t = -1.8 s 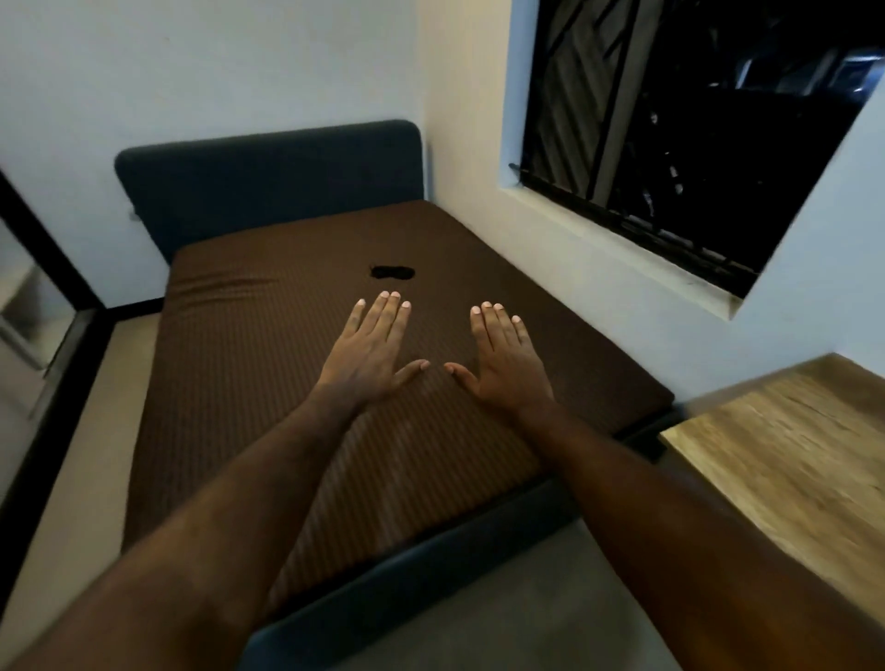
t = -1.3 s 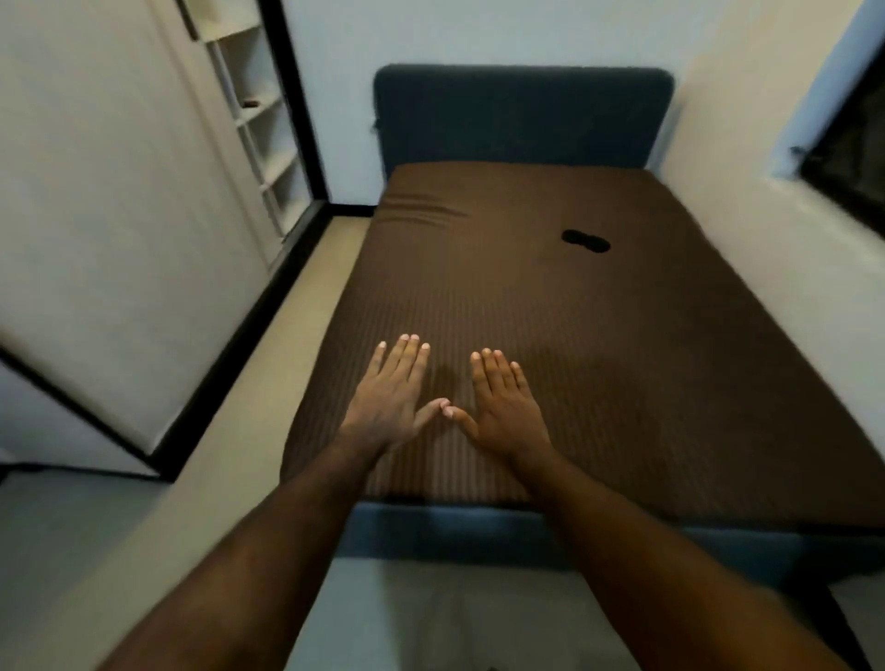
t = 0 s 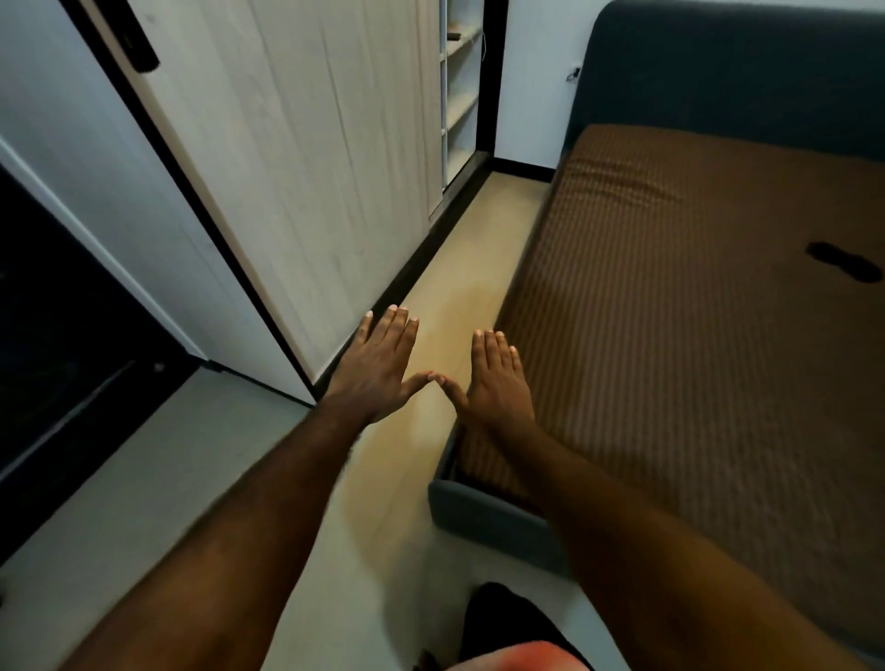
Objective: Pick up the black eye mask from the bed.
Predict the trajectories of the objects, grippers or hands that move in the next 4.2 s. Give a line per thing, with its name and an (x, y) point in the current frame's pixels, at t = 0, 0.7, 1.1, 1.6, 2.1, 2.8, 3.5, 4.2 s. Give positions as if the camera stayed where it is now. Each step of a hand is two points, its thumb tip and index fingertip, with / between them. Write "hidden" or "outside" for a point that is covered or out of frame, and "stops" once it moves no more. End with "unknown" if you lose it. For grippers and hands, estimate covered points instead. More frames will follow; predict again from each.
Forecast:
left hand: (437, 370)/(410, 316) (407, 236)/(398, 205) (426, 194)/(426, 173) (463, 151)/(472, 133) (538, 113)/(545, 103) (577, 73)/(593, 75) (621, 70)/(640, 66) (683, 76)/(709, 82)
right hand: (440, 373)/(479, 329) (422, 251)/(458, 233) (442, 215)/(478, 205) (475, 165)/(511, 161) (550, 125)/(583, 129) (589, 95)/(620, 100) (630, 84)/(652, 98) (681, 96)/(700, 111)

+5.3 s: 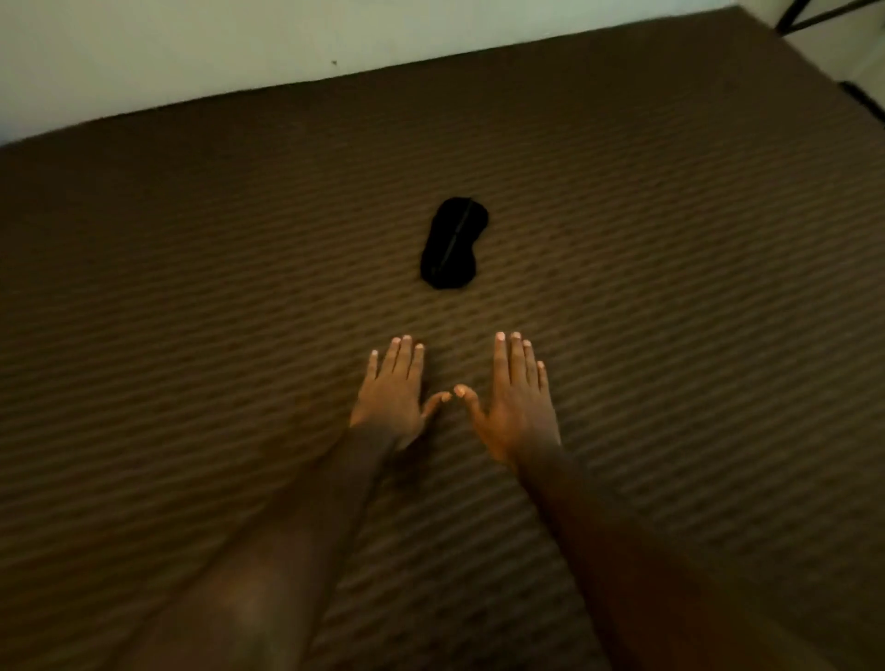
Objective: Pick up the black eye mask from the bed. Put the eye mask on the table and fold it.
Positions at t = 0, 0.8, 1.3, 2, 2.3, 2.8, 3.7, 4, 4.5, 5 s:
black eye mask: (452, 242) (452, 242) (457, 251) (479, 350) (498, 465) (527, 465) outside outside outside outside
left hand: (444, 390)/(414, 344) (438, 310)/(437, 270) (435, 299)/(429, 277) (479, 406)/(476, 422) (487, 529)/(491, 547) (496, 509)/(504, 512) outside outside outside unknown
right hand: (460, 382)/(505, 332) (452, 298)/(469, 257) (460, 298)/(459, 291) (495, 393)/(496, 390) (499, 434)/(522, 434) (536, 475)/(545, 457) outside outside outside outside

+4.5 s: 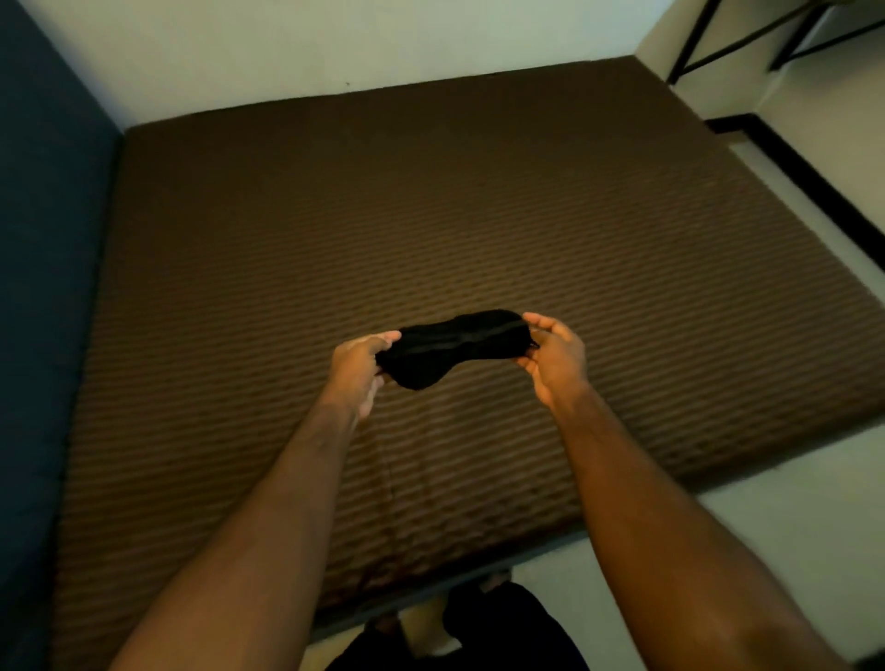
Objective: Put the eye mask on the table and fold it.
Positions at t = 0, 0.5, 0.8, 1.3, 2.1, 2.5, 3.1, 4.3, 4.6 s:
black eye mask: (454, 343) (492, 392) (579, 444) (833, 495) outside outside outside outside outside
left hand: (392, 343)/(405, 337) (415, 380)/(429, 373) (499, 419)/(509, 410) (718, 428)/(740, 422) outside outside outside outside outside
right hand: (531, 336)/(522, 321) (571, 396)/(580, 381) (659, 461)/(662, 451) outside outside outside outside outside outside

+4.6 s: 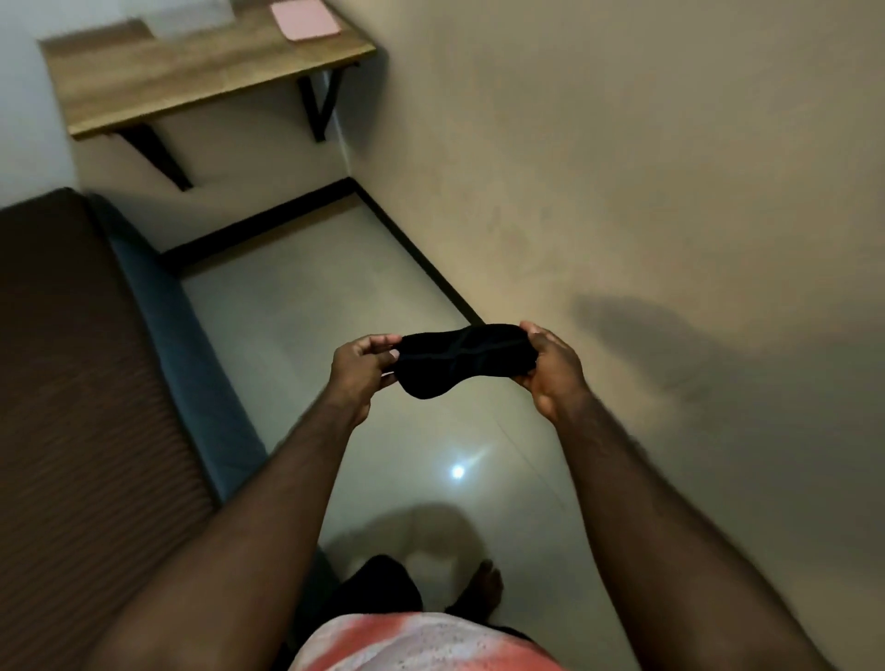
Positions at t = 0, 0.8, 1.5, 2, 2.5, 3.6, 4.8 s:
black eye mask: (465, 356) (285, 203) (202, 91) (158, 61) (144, 60) (145, 70) (147, 68)
left hand: (395, 358)/(401, 342) (223, 211)/(225, 201) (149, 100)/(148, 88) (111, 64)/(109, 59) (125, 65)/(122, 60) (141, 82)/(135, 79) (104, 95)/(104, 97)
right hand: (528, 337)/(519, 326) (332, 186)/(338, 182) (244, 77)/(245, 74) (194, 45)/(194, 48) (155, 42)/(160, 43) (144, 64)/(154, 58) (107, 88)/(113, 93)

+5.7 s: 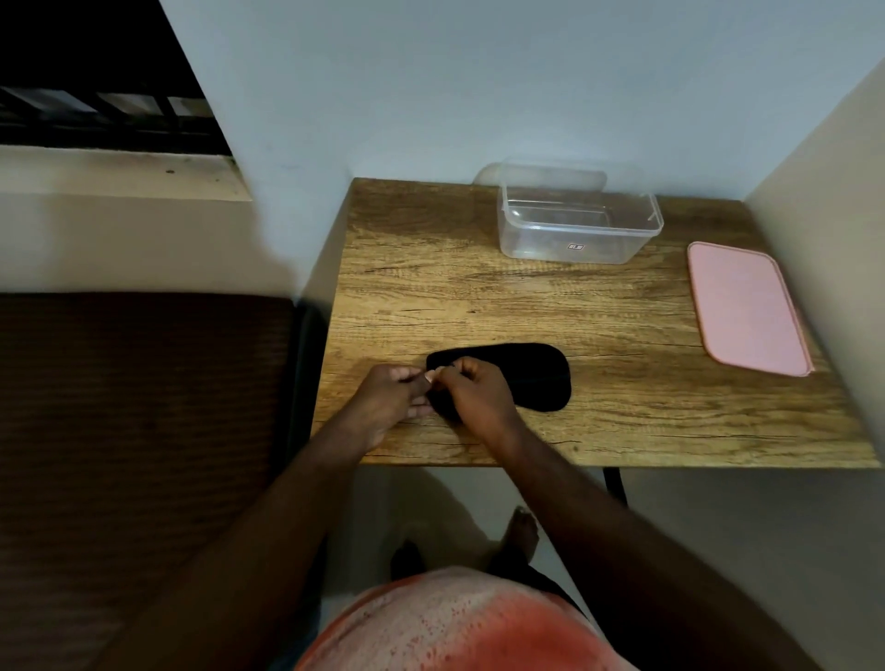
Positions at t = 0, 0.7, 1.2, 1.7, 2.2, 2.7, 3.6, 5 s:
black eye mask: (503, 374) (513, 374) (491, 378) (502, 380) (506, 376) (492, 378) (465, 368) (453, 383)
left hand: (435, 375)/(440, 377) (439, 382)/(433, 377) (440, 387)/(420, 380) (444, 388)/(426, 383) (443, 388)/(426, 382) (442, 387)/(425, 382) (438, 393)/(437, 392) (437, 385)/(440, 383)
right hand: (440, 370)/(443, 389) (436, 362)/(443, 342) (475, 382)/(496, 336) (567, 362)/(586, 341) (566, 359)/(570, 365) (540, 359)/(548, 347) (445, 394)/(450, 370) (445, 390)/(458, 350)

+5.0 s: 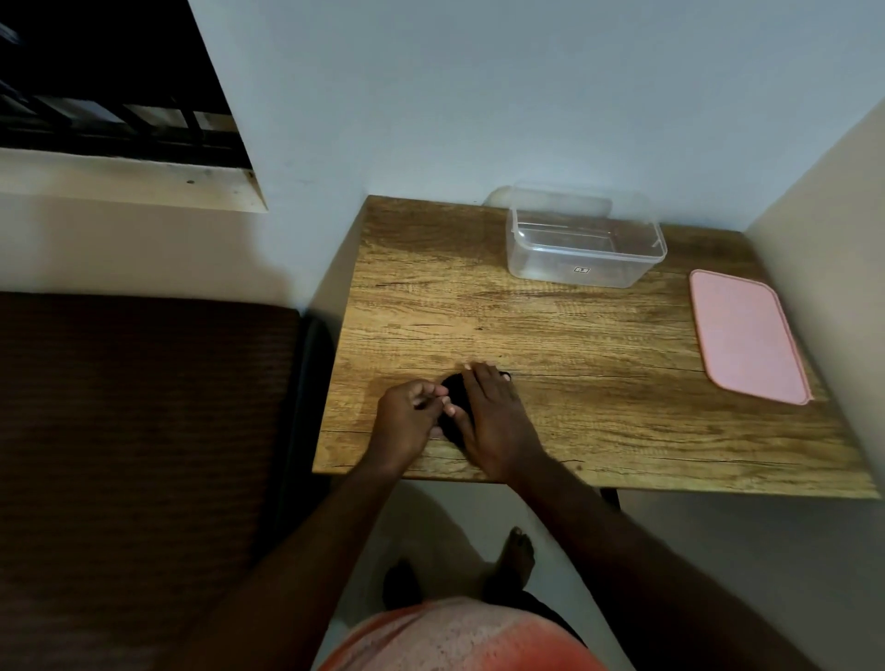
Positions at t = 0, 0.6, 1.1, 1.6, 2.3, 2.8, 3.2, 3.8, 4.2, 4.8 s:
black eye mask: (459, 396) (477, 396) (470, 402) (480, 404) (471, 406) (476, 407) (478, 411) (483, 374) (481, 397) (458, 401)
left hand: (443, 398)/(446, 395) (443, 399)/(447, 395) (447, 403)/(452, 375) (459, 422)/(454, 379) (460, 423)/(454, 379) (454, 391)/(458, 369) (466, 400)/(447, 390) (468, 338)/(466, 337) (466, 369)/(460, 380) (450, 391)/(447, 366)
right hand: (451, 403)/(465, 364) (432, 409)/(447, 361) (474, 408)/(491, 361) (499, 395)/(514, 350) (479, 411)/(485, 368) (502, 395)/(516, 383) (507, 395)/(521, 386) (491, 379)/(490, 372) (486, 366)/(496, 362) (452, 418)/(471, 376)

